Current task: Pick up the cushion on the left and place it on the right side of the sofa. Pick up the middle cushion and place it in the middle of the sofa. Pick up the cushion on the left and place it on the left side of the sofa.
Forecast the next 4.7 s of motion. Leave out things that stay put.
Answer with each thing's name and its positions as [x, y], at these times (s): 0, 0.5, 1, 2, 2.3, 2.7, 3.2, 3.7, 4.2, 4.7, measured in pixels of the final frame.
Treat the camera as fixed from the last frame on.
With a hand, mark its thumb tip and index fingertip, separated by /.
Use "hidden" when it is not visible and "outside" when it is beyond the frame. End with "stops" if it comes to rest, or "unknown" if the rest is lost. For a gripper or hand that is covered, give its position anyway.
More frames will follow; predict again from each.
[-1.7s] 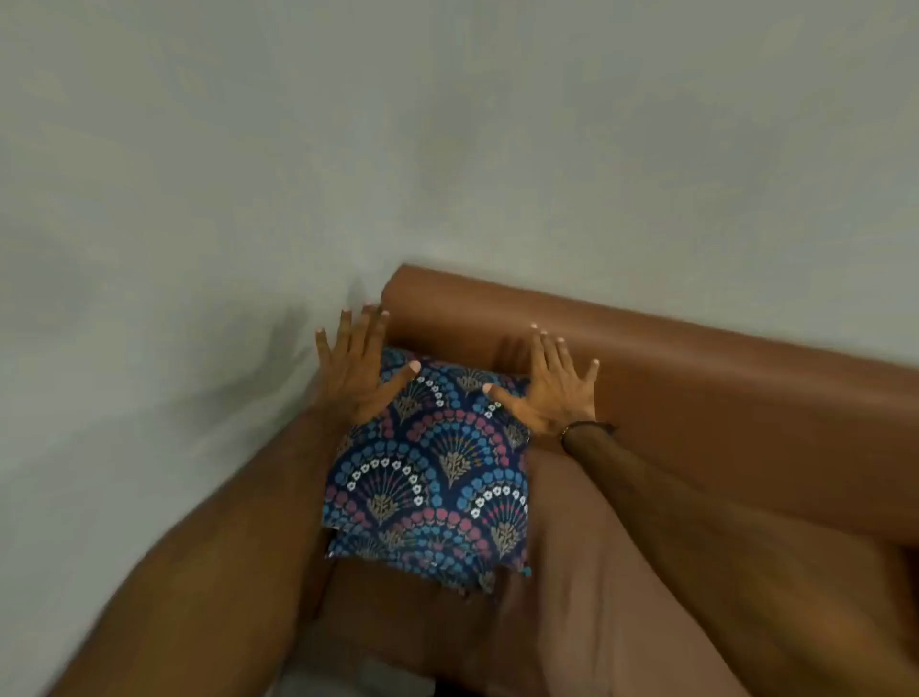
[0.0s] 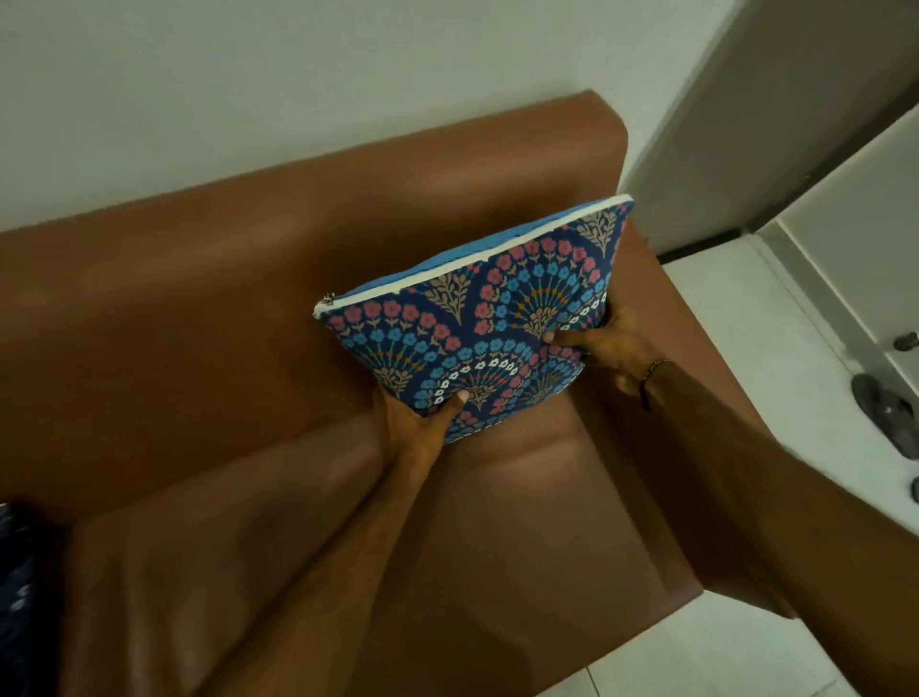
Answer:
blue fan-patterned cushion: [488, 323] [470, 353] [448, 390] stops
blue fan-patterned cushion: [14, 596] [14, 596] outside [52, 516] [175, 476] [215, 456] [215, 456] [215, 456] [215, 456] [205, 456]

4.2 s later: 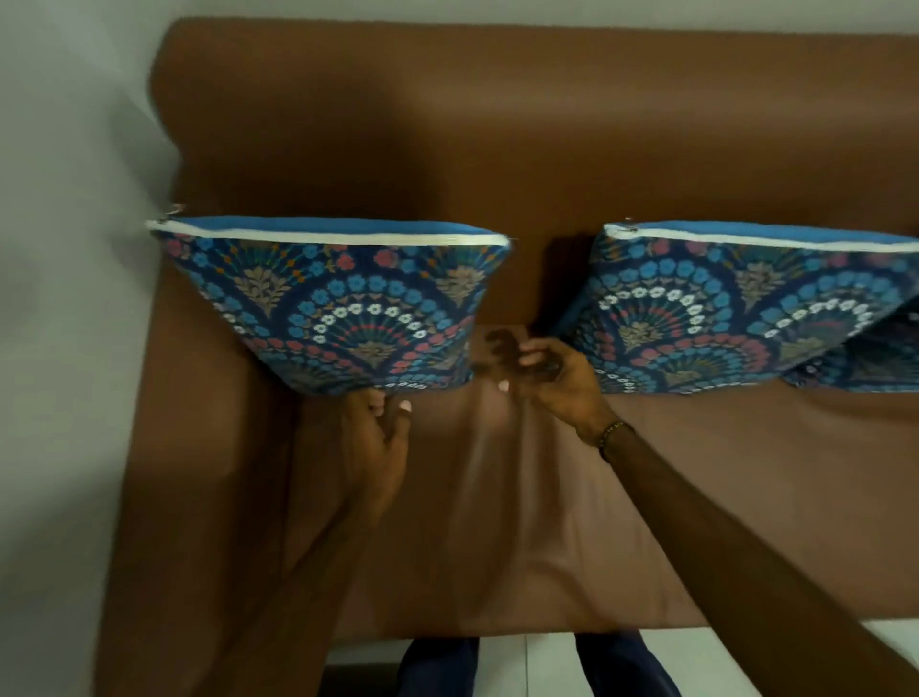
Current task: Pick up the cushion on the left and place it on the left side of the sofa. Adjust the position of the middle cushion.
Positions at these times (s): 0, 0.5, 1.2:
blue fan-patterned cushion: [732, 310] [692, 310] [694, 306]
left hand: [419, 403]/[396, 401] [646, 361]/[570, 291] [717, 389]/[691, 368]
right hand: [519, 392]/[534, 365] [782, 367]/[821, 317] [805, 393]/[826, 354]

